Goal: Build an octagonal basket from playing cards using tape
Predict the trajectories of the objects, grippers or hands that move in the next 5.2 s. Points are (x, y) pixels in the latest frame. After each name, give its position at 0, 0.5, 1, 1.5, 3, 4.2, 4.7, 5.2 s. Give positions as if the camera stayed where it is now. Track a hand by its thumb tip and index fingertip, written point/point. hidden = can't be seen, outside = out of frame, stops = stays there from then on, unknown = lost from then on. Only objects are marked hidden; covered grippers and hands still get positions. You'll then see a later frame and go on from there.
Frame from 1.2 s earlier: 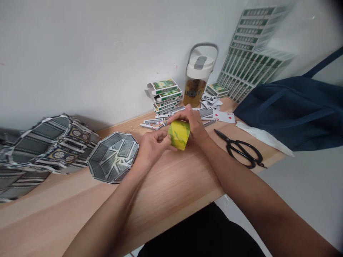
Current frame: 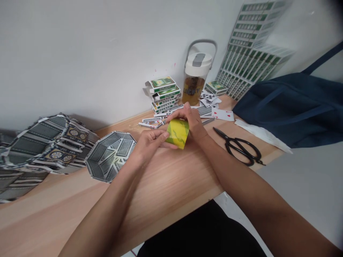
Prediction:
left hand: (173, 134)/(176, 137) (168, 134)/(172, 144) (172, 135)/(177, 136) (171, 135)/(175, 141) (169, 136)/(171, 144) (172, 134)/(175, 140) (169, 135)/(175, 141) (170, 138)/(172, 146)

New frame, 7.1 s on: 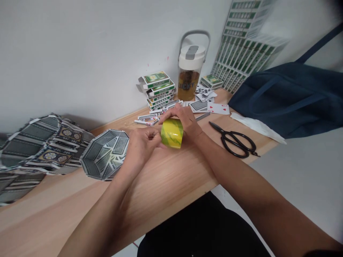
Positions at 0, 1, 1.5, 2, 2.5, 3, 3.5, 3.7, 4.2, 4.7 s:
yellow-green tape roll: (172, 133) (172, 132) (172, 132) (171, 131) (171, 130) (170, 126) (170, 127) (170, 126) (173, 121) (174, 118)
left hand: (162, 136)/(161, 144) (159, 136)/(162, 147) (164, 131)/(162, 134) (161, 132)/(161, 136) (159, 133)/(159, 137) (158, 128)/(157, 132) (161, 126)/(160, 133) (159, 126)/(160, 133) (156, 125)/(159, 132) (159, 127)/(161, 134)
right hand: (177, 103)/(161, 123) (180, 101)/(161, 123) (178, 102)/(162, 122) (177, 104)/(161, 120) (177, 103)/(162, 120) (179, 103)/(165, 116) (174, 109)/(165, 119) (174, 109)/(165, 119) (190, 97)/(172, 108) (195, 95)/(176, 105)

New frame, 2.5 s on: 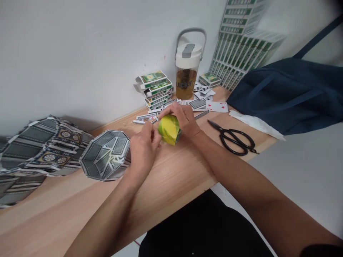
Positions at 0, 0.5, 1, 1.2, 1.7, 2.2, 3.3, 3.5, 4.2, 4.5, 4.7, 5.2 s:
yellow-green tape roll: (169, 129) (168, 125) (168, 127) (168, 126) (170, 121) (172, 117) (170, 120) (169, 121) (165, 127) (167, 124) (164, 123) (163, 123)
left hand: (157, 133)/(158, 136) (156, 127)/(155, 131) (159, 125)/(158, 132) (157, 126)/(158, 132) (154, 125)/(157, 132) (157, 127)/(159, 134) (158, 137)/(160, 132) (153, 126)/(160, 134) (156, 130)/(157, 138) (157, 132)/(159, 138) (156, 131)/(158, 137) (159, 130)/(161, 139)
right hand: (174, 102)/(160, 120) (176, 102)/(163, 116) (171, 109)/(163, 119) (171, 108)/(162, 118) (187, 96)/(169, 108) (192, 94)/(173, 104) (180, 99)/(167, 108) (177, 101)/(167, 112) (164, 110)/(167, 117) (171, 100)/(168, 113) (167, 104)/(163, 112) (162, 112)/(175, 122)

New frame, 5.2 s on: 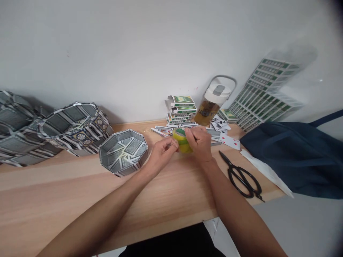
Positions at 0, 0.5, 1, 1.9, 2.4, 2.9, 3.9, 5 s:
yellow-green tape roll: (183, 140) (183, 140) (184, 140) (185, 142) (186, 142) (186, 141) (188, 144) (191, 144)
left hand: (178, 145)/(177, 153) (178, 144)/(175, 151) (178, 143)/(173, 151) (181, 146)/(176, 154) (182, 145)/(180, 153) (184, 149)/(184, 156) (186, 147)/(177, 153) (186, 149)/(193, 147)
right hand: (186, 130)/(194, 143) (188, 129)/(194, 141) (190, 128)/(190, 139) (188, 128)/(195, 141) (191, 128)/(195, 141) (190, 128)/(196, 142) (191, 127)/(200, 142) (191, 126)/(201, 141)

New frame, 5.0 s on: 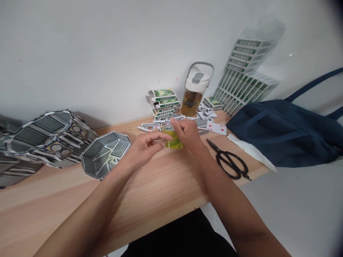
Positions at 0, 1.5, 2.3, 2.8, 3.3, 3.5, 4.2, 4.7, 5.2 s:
left hand: (167, 144)/(175, 140) (165, 142)/(171, 142) (162, 145)/(166, 147) (163, 143)/(166, 144) (162, 144)/(164, 146) (162, 145)/(165, 148) (168, 148)/(169, 153) (167, 149)/(169, 151) (164, 145)/(164, 146)
right hand: (171, 120)/(183, 133) (174, 118)/(185, 133) (176, 117)/(184, 133) (173, 119)/(181, 133) (177, 114)/(182, 131) (175, 116)/(180, 132) (178, 114)/(180, 132) (184, 110)/(183, 129) (178, 114)/(184, 131)

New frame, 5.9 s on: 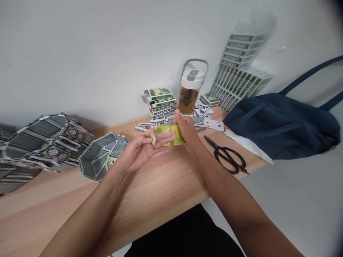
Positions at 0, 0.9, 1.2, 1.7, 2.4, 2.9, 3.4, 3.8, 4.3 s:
yellow-green tape roll: (170, 135) (173, 136) (174, 133) (172, 133) (173, 132) (173, 134) (178, 141) (179, 147) (178, 149)
left hand: (155, 141)/(152, 144) (159, 147)/(159, 148) (158, 146)/(158, 149) (154, 143)/(153, 146) (156, 144)/(154, 149) (160, 153)/(158, 158) (171, 179)/(169, 185) (179, 197)/(176, 205) (182, 198)/(186, 198)
right hand: (176, 109)/(181, 128) (179, 107)/(181, 128) (186, 104)/(184, 126) (177, 110)/(179, 128) (180, 107)/(182, 126) (178, 111)/(180, 128) (186, 133)/(187, 146) (187, 143)/(186, 152) (213, 151)/(207, 153)

